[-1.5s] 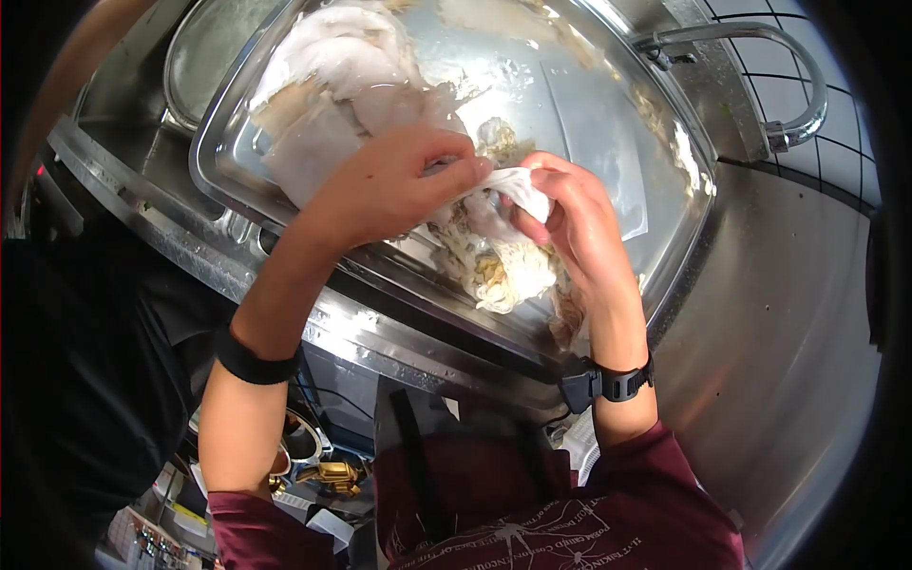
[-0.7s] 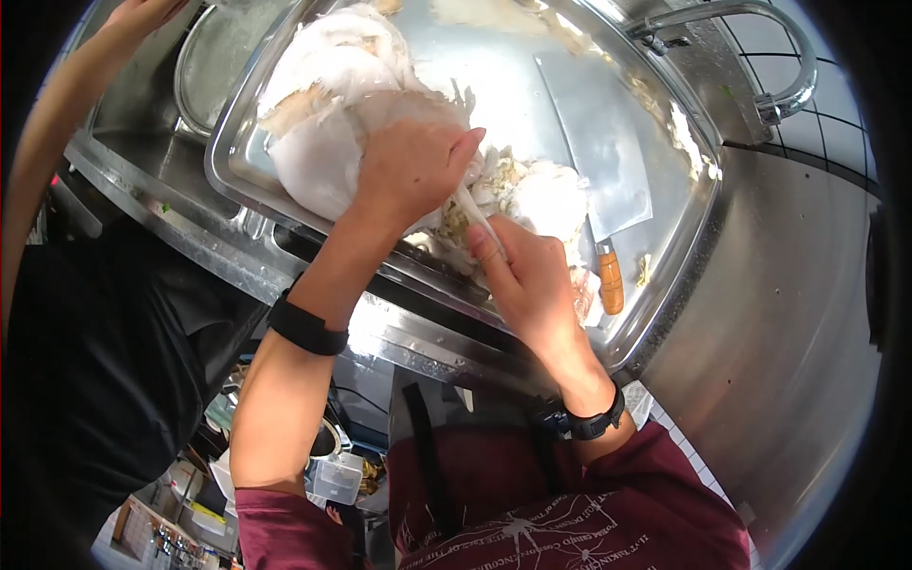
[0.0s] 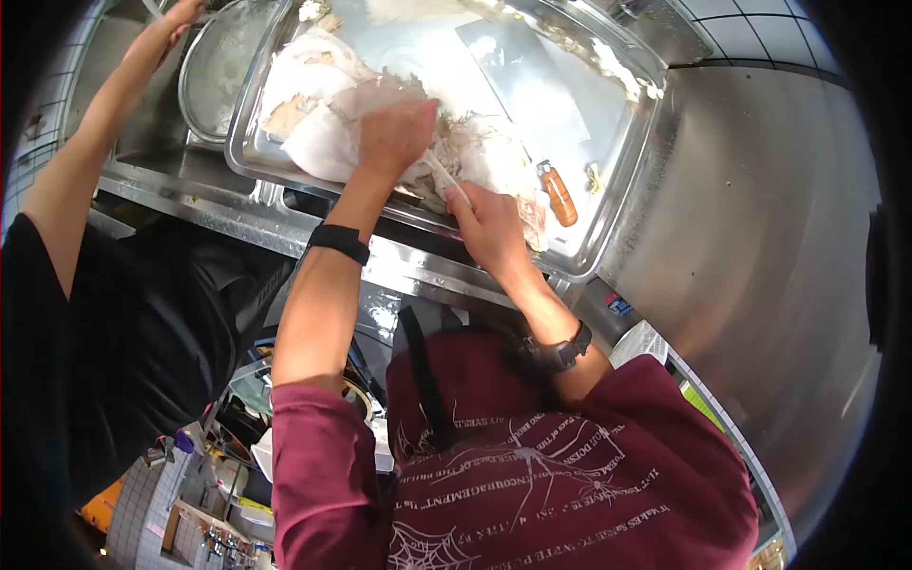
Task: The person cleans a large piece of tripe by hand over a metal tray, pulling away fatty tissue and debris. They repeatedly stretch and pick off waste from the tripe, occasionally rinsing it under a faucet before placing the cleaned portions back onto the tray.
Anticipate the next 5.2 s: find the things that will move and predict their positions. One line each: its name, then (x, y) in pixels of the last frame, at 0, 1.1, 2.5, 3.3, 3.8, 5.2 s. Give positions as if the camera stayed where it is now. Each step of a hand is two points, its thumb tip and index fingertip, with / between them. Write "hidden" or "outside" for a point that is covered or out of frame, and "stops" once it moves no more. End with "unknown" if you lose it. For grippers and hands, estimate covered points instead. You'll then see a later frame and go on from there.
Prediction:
large pale piece of tripe: (335, 111) (324, 100) (340, 92) (342, 92) (337, 86) (324, 68)
left hand: (432, 104)/(419, 119) (394, 119)/(392, 109) (450, 166)/(443, 138) (453, 130)/(460, 132) (425, 115)/(428, 115) (286, 103)/(269, 87)
right hand: (452, 193)/(460, 214) (510, 203)/(500, 199) (580, 241)/(583, 228) (545, 234)/(556, 231) (604, 250)/(598, 250) (323, 113)/(334, 69)

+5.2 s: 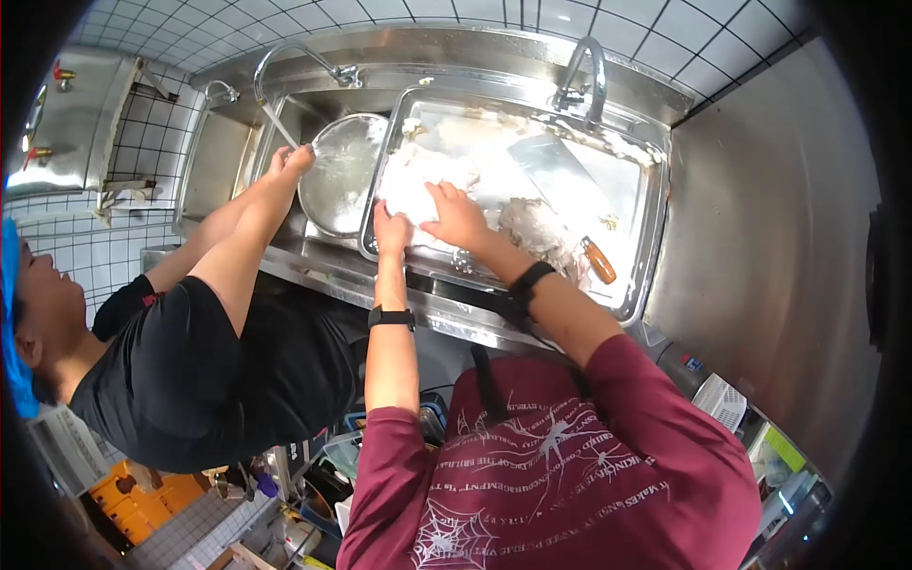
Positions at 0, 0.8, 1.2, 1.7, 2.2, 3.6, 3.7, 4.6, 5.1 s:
large pale piece of tripe: (422, 188) (451, 210) (456, 223) (457, 233) (464, 240) (479, 253) (479, 256) (482, 272) (478, 274)
left hand: (398, 212)/(383, 199) (380, 211)/(384, 205) (417, 265)/(417, 240) (409, 271)/(404, 255) (420, 248)/(412, 246) (403, 284)/(420, 275) (408, 294)/(424, 286) (383, 304)/(407, 291) (358, 296)/(382, 282)
right hand: (427, 220)/(430, 190) (536, 195)/(539, 193) (537, 229)/(551, 211) (505, 241)/(499, 230) (537, 293)/(533, 285) (630, 257)/(621, 246) (626, 259)/(616, 254) (572, 342)/(566, 334) (600, 309)/(591, 291)

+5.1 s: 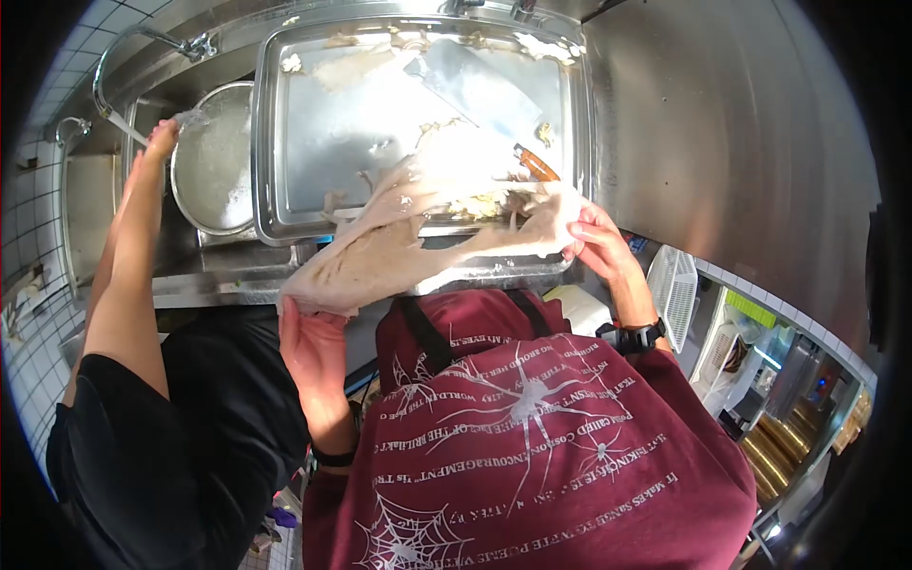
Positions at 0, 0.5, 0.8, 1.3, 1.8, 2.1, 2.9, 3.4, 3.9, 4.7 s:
large pale piece of tripe: (420, 221) (359, 178) (304, 60) outside outside (256, 77) (351, 134) (360, 119) (361, 117) (390, 138)
left hand: (282, 302)/(304, 272) (169, 256)/(189, 219) (75, 214)/(88, 158) unknown
right hand: (572, 222)/(551, 204) (556, 70)/(545, 73) outside unknown

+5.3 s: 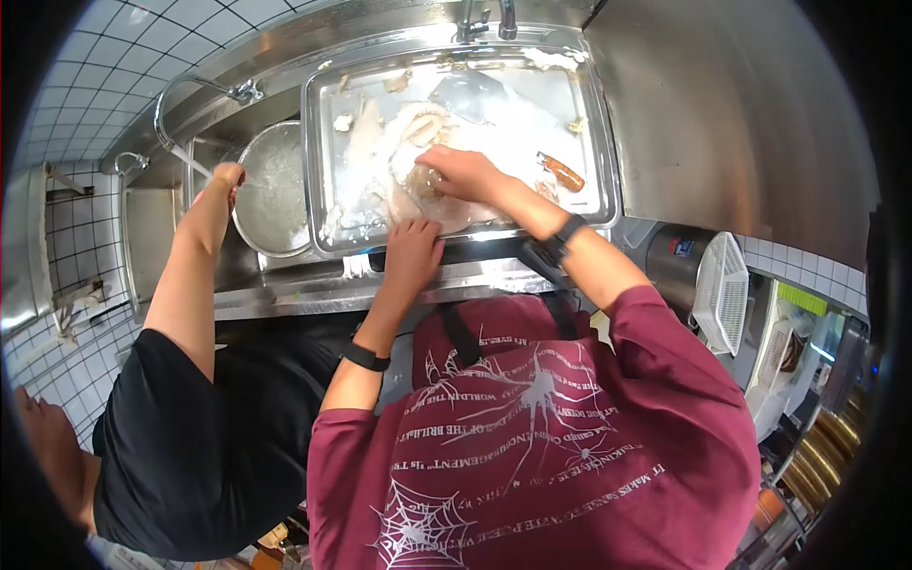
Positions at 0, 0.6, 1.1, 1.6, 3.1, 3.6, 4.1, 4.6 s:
large pale piece of tripe: (428, 168) (431, 171) (439, 157) (465, 145) (483, 134) (477, 143) (430, 167) (409, 158)
left hand: (441, 245)/(441, 232) (419, 210)/(415, 214) (443, 137)/(450, 124) (455, 90)/(464, 88) (480, 37)/(500, 43) (470, 64)/(481, 67) (358, 150)/(364, 140) (364, 175)/(352, 151)
right hand: (441, 179)/(426, 165) (433, 123)/(444, 125) (453, 110)/(467, 122) (486, 84)/(484, 88) (502, 48)/(505, 53) (514, 76)/(508, 77) (483, 180)/(487, 158) (448, 124)/(442, 120)

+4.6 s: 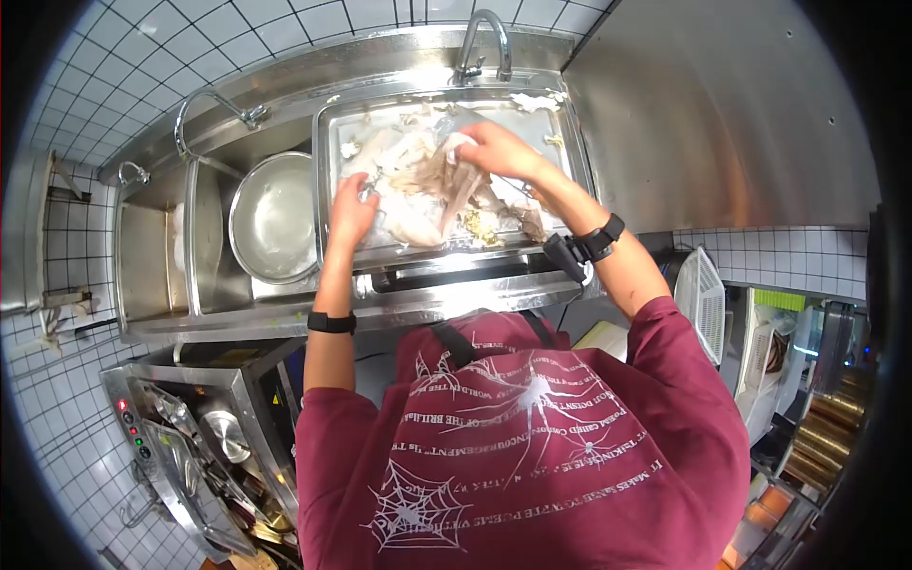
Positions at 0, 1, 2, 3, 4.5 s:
large pale piece of tripe: (420, 182) (444, 112) (415, 106) (403, 58) (369, 114)
left hand: (376, 198)/(365, 176) (423, 137)/(430, 117) (359, 142)/(344, 145) (344, 56)/(351, 37) (326, 40)/(322, 38)
right hand: (459, 151)/(452, 148) outside outside outside outside/(328, 15)

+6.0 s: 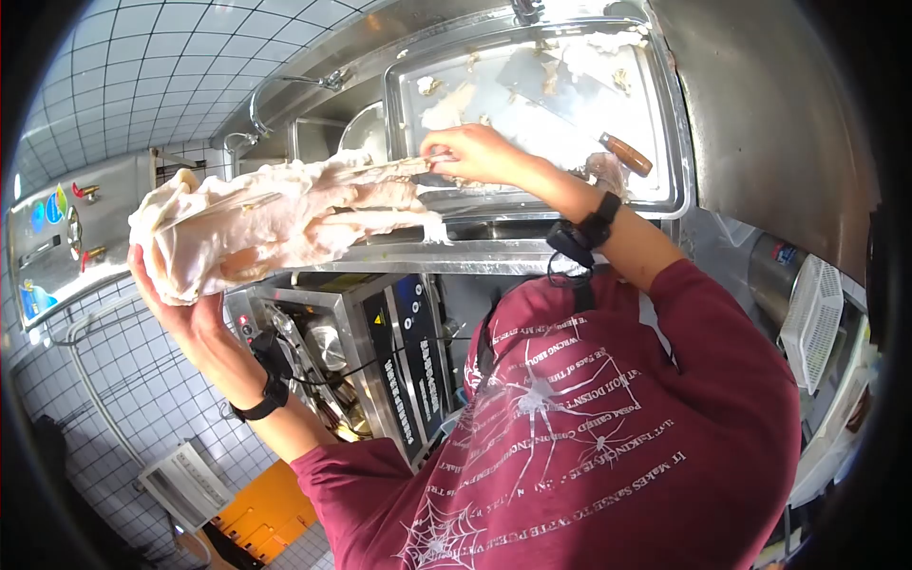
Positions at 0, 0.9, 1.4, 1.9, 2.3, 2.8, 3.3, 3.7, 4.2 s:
large pale piece of tripe: (256, 225) (285, 207) (293, 195) (339, 170) (343, 175) (323, 194) (295, 212) (291, 222) (308, 220)
left hand: (132, 248)/(156, 214) (183, 226)/(197, 206) (198, 204)/(217, 183) (242, 157)/(271, 135) (245, 169)/(269, 147) (265, 190)/(278, 176) (244, 204)/(262, 183) (250, 218)/(260, 199) (261, 199)/(286, 192)
right hand: (436, 168)/(431, 156) (532, 153)/(526, 147) (561, 123)/(555, 120) (451, 174)/(450, 163) (466, 95)/(494, 107) (487, 60)/(514, 80) (539, 85)/(525, 95) (532, 77)/(519, 72) (588, 18)/(577, 22)

